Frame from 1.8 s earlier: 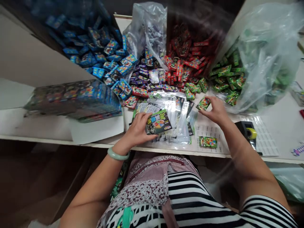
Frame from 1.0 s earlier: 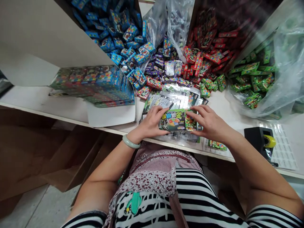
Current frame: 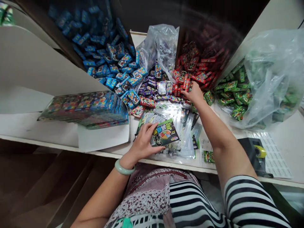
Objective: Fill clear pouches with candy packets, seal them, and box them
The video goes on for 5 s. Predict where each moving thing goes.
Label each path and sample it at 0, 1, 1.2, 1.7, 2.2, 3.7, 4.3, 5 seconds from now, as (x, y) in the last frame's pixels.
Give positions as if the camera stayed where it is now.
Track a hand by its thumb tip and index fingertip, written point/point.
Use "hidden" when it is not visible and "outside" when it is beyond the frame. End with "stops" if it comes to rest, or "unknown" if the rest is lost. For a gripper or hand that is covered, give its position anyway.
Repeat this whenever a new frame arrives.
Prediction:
clear pouch with black-green printed card: (166, 133) (163, 135) (162, 135) (167, 134) (168, 139) (160, 136) (164, 134) (168, 136)
red candy packet: (188, 87) (184, 119) (183, 120) (183, 122) (181, 138) hidden hidden hidden
purple candy packet: hidden hidden hidden hidden hidden (176, 95) (185, 121) (177, 133)
left hand: (163, 146)/(159, 122) (160, 148)/(155, 125) (160, 148)/(155, 125) (163, 148)/(159, 124) (165, 153)/(162, 128) (160, 150)/(153, 125) (162, 148)/(155, 125) (167, 150)/(160, 126)
right hand: (184, 92)/(191, 83) (182, 123)/(183, 113) (187, 127)/(184, 112) (185, 133)/(182, 116) (181, 148)/(175, 130) (177, 100)/(180, 95) (185, 126)/(190, 111) (179, 133)/(177, 130)

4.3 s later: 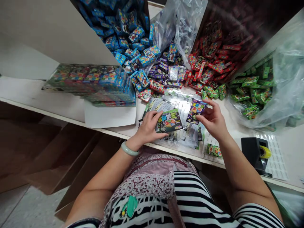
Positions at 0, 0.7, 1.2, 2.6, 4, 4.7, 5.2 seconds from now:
clear pouch with black-green printed card: (171, 122) (175, 124) (163, 126) (174, 128) (171, 131) (169, 139) (166, 146)
purple candy packet: (196, 111) (185, 122) hidden hidden hidden hidden hidden
blue candy packet: hidden hidden hidden (191, 125) (187, 132) (178, 123) (169, 129)
left hand: (167, 135)/(163, 112) (172, 137)/(168, 113) (163, 146)/(154, 113) (170, 141)/(168, 116) (166, 145)/(167, 119) (169, 134)/(166, 123) (165, 140)/(161, 125)
right hand: (196, 116)/(203, 101) (188, 122)/(185, 119) (152, 84)/(153, 82) (194, 125)/(192, 115) (185, 140)/(178, 116) (180, 128)/(177, 122) (170, 135)/(164, 129)

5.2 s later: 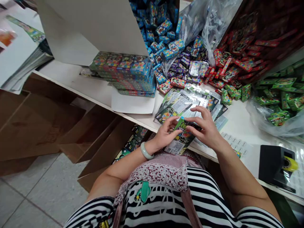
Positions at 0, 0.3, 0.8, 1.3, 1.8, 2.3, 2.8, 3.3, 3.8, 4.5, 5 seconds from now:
clear pouch with black-green printed card: (182, 136) (178, 132) (182, 136) (183, 137) (183, 139) (183, 138) (183, 138) (184, 136) (184, 136) (188, 140) (185, 138)
blue candy packet: (187, 120) (182, 116) (186, 120) (188, 121) (186, 124) (187, 125) (187, 123) hidden hidden hidden hidden
left hand: (182, 131)/(179, 117) (174, 126)/(172, 109) (178, 119)/(177, 122) (185, 118)/(183, 118) (184, 120)/(179, 122) (184, 120)/(179, 123) (185, 128)/(184, 119) (181, 121)/(182, 119) (182, 119)/(182, 115) (188, 122)/(187, 122) (193, 123)/(186, 120)
right hand: (188, 126)/(183, 120) (192, 127)/(199, 117) (196, 123)/(196, 125) (192, 121)/(195, 120) (191, 122)/(193, 125) (192, 130)/(193, 128) (195, 129)/(195, 129) (209, 130)/(207, 121) (243, 141)/(240, 141) (198, 124)/(200, 125) (188, 120)/(193, 119)

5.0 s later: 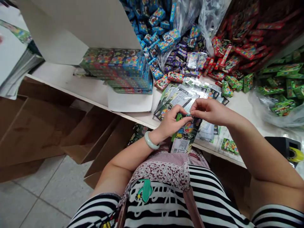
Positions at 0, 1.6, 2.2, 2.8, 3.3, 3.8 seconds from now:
white cardboard display box with lid: hidden (97, 30) (103, 46) (97, 49) (100, 50) (102, 50)
stack of filled candy pouches: (120, 70) (132, 74) (141, 88) (144, 88) stops
left hand: (192, 118)/(185, 116) (79, 48)/(91, 58) (106, 102)/(100, 85) (100, 98)/(99, 83) (107, 98)/(100, 83) (93, 90)/(101, 84)
right hand: (186, 115)/(192, 114) (124, 46)/(129, 63) (139, 101)/(147, 75) (146, 110)/(149, 86) (144, 104)/(149, 85) (144, 100)/(150, 80)

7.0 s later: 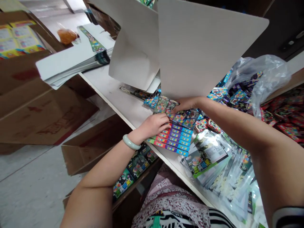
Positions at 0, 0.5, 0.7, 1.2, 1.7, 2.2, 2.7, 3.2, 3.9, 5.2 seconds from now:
clear pouch with black-green card and white label: (205, 158) (205, 158) (205, 158) (205, 158) (207, 155) (204, 152) (211, 169) (241, 175) (241, 185) (232, 217)
left hand: (171, 126)/(168, 126) (161, 108)/(163, 107) (164, 109)/(162, 97) (173, 128)/(174, 112) (207, 171)/(209, 151) (207, 166)/(205, 146) (220, 159)/(224, 156) (230, 171)/(239, 162) (246, 183)/(238, 168) (235, 191)/(234, 181)
right hand: (170, 113)/(168, 110) (168, 117)/(171, 103) (174, 114)/(174, 103) (184, 117)/(179, 109) (217, 152)/(222, 141) (211, 151)/(215, 142) (228, 155)/(229, 146) (265, 186)/(244, 174) (256, 194)/(244, 181) (250, 198)/(250, 189)

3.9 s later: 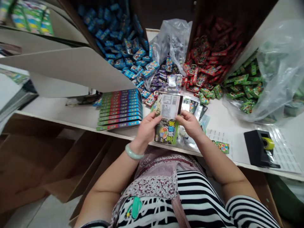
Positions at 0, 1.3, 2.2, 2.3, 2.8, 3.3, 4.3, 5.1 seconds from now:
clear pouch with black-green card and white label: (168, 120) (168, 143) (163, 144) (165, 144) (169, 142) (171, 141) (169, 142) (165, 132)
left hand: (163, 116)/(165, 111) (161, 126)/(162, 121) (159, 127)/(159, 128) (160, 128)/(161, 129) (164, 129)/(164, 128) (165, 126)/(164, 124) (165, 126)/(166, 128) (154, 115)/(154, 111)
right hand: (172, 119)/(173, 118) (177, 125)/(177, 120) (171, 131)/(170, 129) (172, 131)/(172, 129) (184, 129)/(183, 123) (223, 131)/(222, 132) (168, 125)/(172, 125) (197, 100)/(196, 100)

